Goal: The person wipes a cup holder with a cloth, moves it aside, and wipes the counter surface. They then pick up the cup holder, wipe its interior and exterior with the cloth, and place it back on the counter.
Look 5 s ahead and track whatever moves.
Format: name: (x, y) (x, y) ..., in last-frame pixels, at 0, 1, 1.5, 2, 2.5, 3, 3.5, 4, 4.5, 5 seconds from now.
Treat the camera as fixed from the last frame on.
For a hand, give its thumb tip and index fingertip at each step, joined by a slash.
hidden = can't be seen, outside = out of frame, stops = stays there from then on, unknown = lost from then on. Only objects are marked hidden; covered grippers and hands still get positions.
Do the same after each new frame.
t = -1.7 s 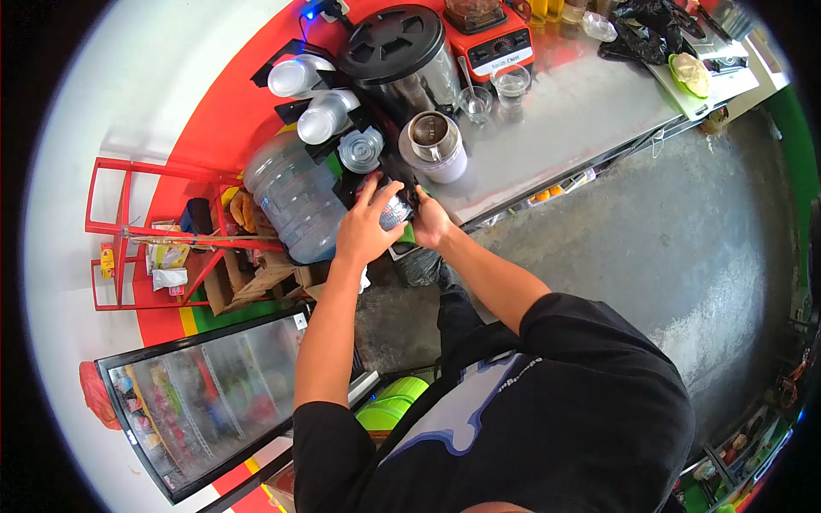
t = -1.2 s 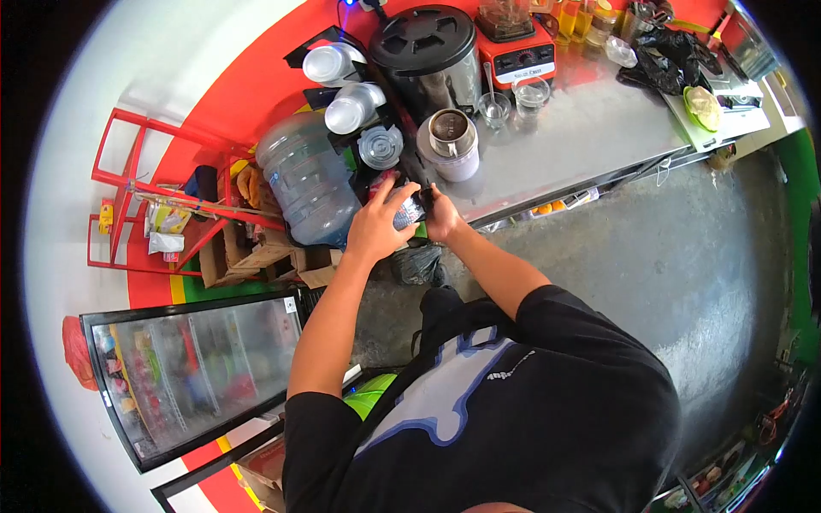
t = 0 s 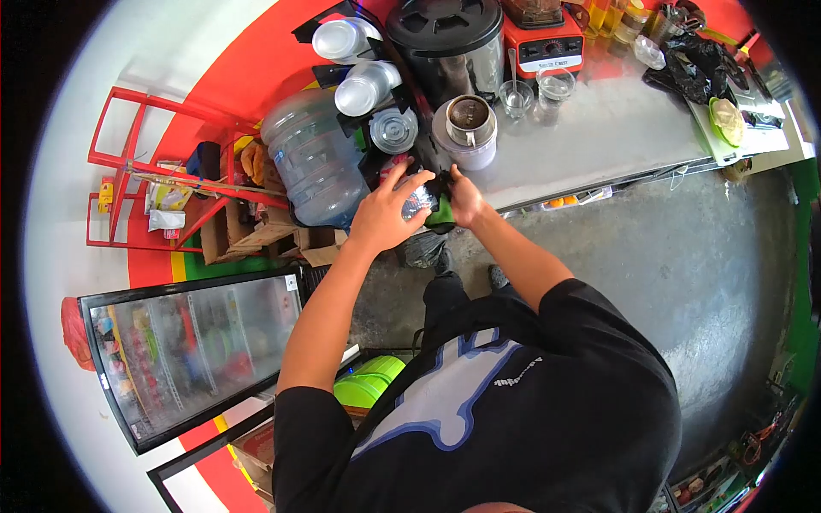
green and black cloth: (440, 212) (448, 223) (450, 223) (441, 217) (432, 221) (435, 202) (447, 221) (432, 232) (434, 225) (429, 234)
right hand: (450, 159)/(419, 168) (466, 167)/(435, 183) (484, 159)/(434, 183) (474, 162)/(425, 179) (453, 172)/(413, 181) (448, 158)/(414, 167) (460, 164)/(424, 189) (446, 167)/(405, 189) (445, 164)/(410, 182) (440, 170)/(409, 184)

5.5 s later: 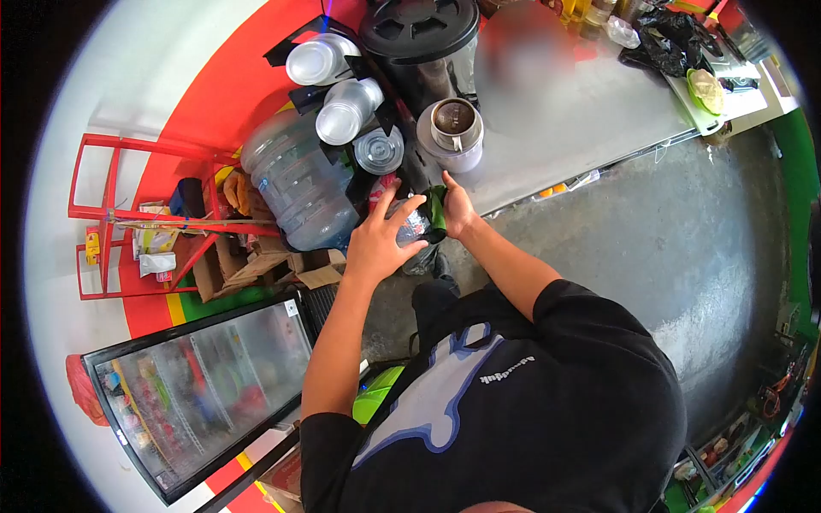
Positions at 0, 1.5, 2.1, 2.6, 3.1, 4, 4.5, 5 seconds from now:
green and black cloth: (435, 213) (434, 234) (433, 234) (439, 206) (439, 174) (445, 193) (418, 181) (422, 180)
left hand: (424, 240)/(421, 193) (415, 225)/(420, 194) (419, 225)/(424, 193) (420, 224)/(422, 192) (418, 225)/(420, 192) (403, 238)/(409, 206) (418, 225)/(381, 191) (405, 208)/(335, 187)
right hand: (442, 167)/(410, 183) (439, 173)/(403, 200) (444, 171)/(403, 187) (444, 168)/(422, 184) (424, 167)/(432, 172) (425, 164)/(436, 186) (432, 178)/(419, 192) (403, 207)/(411, 177)

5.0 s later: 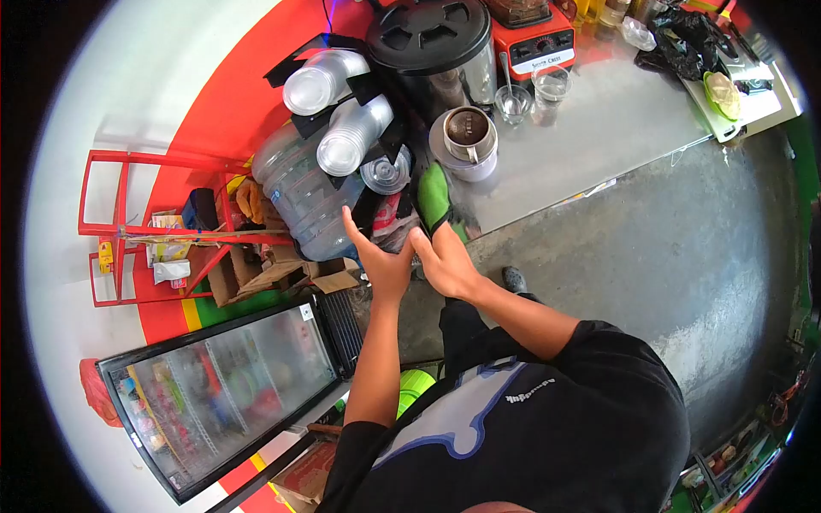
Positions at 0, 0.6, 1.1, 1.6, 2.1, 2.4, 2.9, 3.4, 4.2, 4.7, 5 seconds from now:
black cup holder with stacked plastic cups: (372, 151) (372, 157) (369, 169) stops
green and black cloth: (435, 199) (434, 194) (434, 192) (424, 187) (438, 197) (425, 220) (436, 206) (435, 217) (434, 223) (434, 220) (438, 231)
left hand: (417, 227)/(346, 205) (412, 230)/(350, 210) (409, 242)/(349, 218) (408, 242)/(349, 220) (410, 242)/(349, 220) (412, 241)/(348, 220) (409, 242)/(351, 218) (412, 242)/(346, 219) (422, 273)/(430, 246) (428, 267)/(426, 246) (424, 274)/(429, 247)
right hand: (416, 228)/(423, 195) (422, 205)/(427, 199) (436, 179)/(432, 193) (423, 182)/(418, 197) (431, 216)/(440, 208) (414, 244)/(425, 199) (442, 202)/(416, 189) (443, 180)/(422, 174) (458, 196)/(424, 196) (453, 197)/(420, 195) (444, 210)/(422, 196)

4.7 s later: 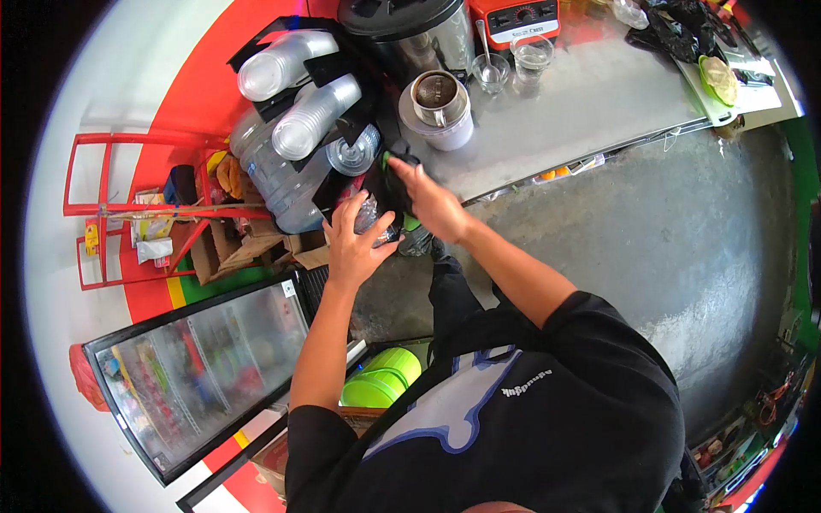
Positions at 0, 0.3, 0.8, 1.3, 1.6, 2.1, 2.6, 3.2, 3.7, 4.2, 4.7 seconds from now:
green and black cloth: (400, 186) (406, 198) (388, 192) (401, 190) (404, 209) (403, 189) (408, 190) (404, 188) (403, 169) (412, 173) (390, 175)
left hand: (396, 236)/(392, 212) (392, 243)/(394, 213) (387, 241)/(376, 208) (391, 242)/(379, 204) (386, 239)/(348, 185) (395, 241)/(330, 182) (399, 241)/(345, 184) (399, 241)/(361, 191) stops
right hand: (418, 161)/(388, 161) (411, 175)/(391, 163) (403, 207)/(378, 183) (391, 168)/(391, 160) (397, 201)/(389, 175) (388, 194)/(385, 168) (400, 159)/(396, 152) (400, 153)/(375, 166) (374, 187)/(386, 153) (396, 136)/(398, 135) (368, 233)/(377, 173)

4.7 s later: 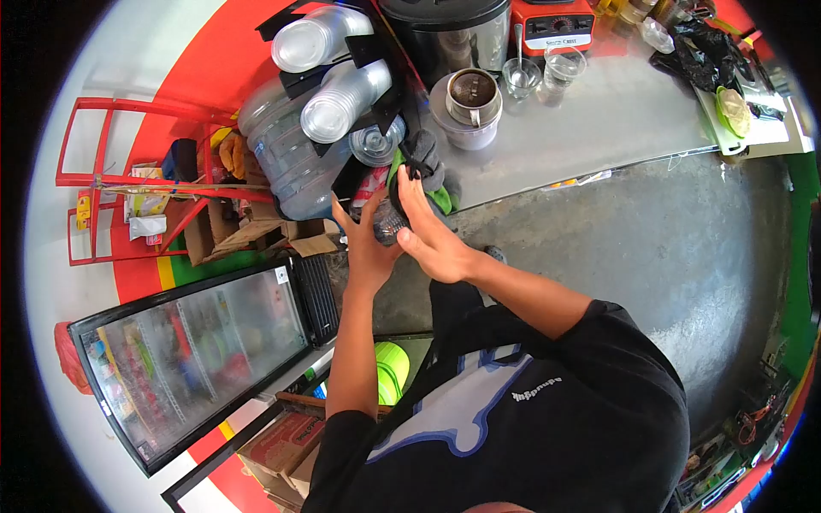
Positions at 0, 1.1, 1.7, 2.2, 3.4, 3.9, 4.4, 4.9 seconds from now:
green and black cloth: (422, 171) (358, 171) (403, 203) (405, 212) (379, 204) (396, 216) (460, 203) (431, 173)
left hand: (411, 235)/(384, 188) (411, 235)/(317, 192) (404, 242)/(347, 198) (403, 245)/(349, 199) (412, 241)/(374, 194) (412, 243)/(349, 189) (383, 227)/(342, 192) (344, 203)/(369, 191)
right hand: (395, 229)/(406, 167) (373, 201)/(353, 167) (364, 173)/(367, 162) (364, 177)/(361, 169) (390, 198)/(389, 182) (392, 193)/(369, 186) (464, 165)/(463, 141) (433, 171)/(434, 154)

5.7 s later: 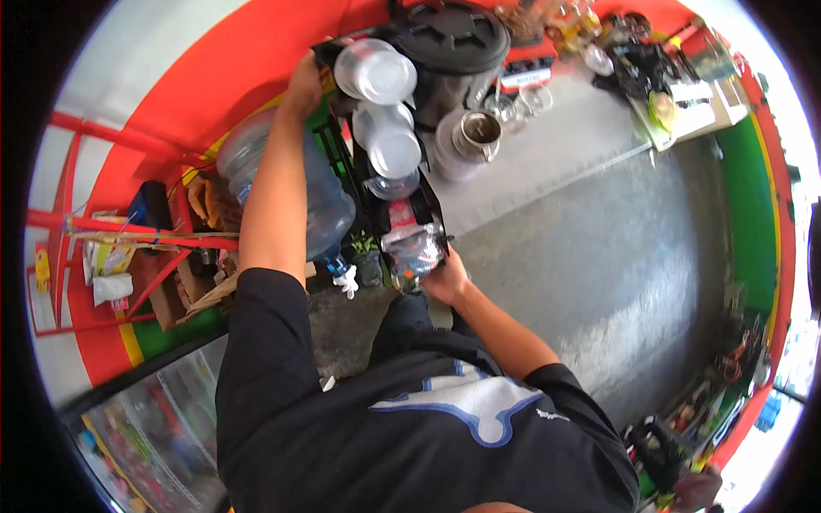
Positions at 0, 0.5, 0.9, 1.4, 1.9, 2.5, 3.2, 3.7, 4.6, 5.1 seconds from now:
black cup holder with stacked plastic cups: (390, 162) (383, 171) (393, 170) (442, 176) (499, 187) (581, 151) (617, 119) (634, 117) (691, 131) (691, 131)
green and black cloth: (413, 282) (402, 267) (429, 267) (496, 264) (562, 239) (621, 178) (629, 144) (642, 149) (695, 139) (674, 149)
left hand: (320, 42)/(339, 40) (288, 69)/(303, 63) (297, 83)/(319, 75) (307, 123)/(324, 109) (351, 193)/(355, 171) (486, 192)/(475, 176) (575, 111)/(559, 103) (581, 123)/(566, 113) (692, 153)/(682, 123) (651, 149)/(645, 147)
right hand: (443, 227)/(408, 229) (468, 227)/(438, 223) (488, 219)/(460, 208) (529, 199)/(503, 197) (571, 172)/(559, 177) (606, 118)/(605, 126) (626, 94)/(622, 100) (656, 122)/(647, 123) (706, 107)/(696, 104) (688, 93)/(679, 83)

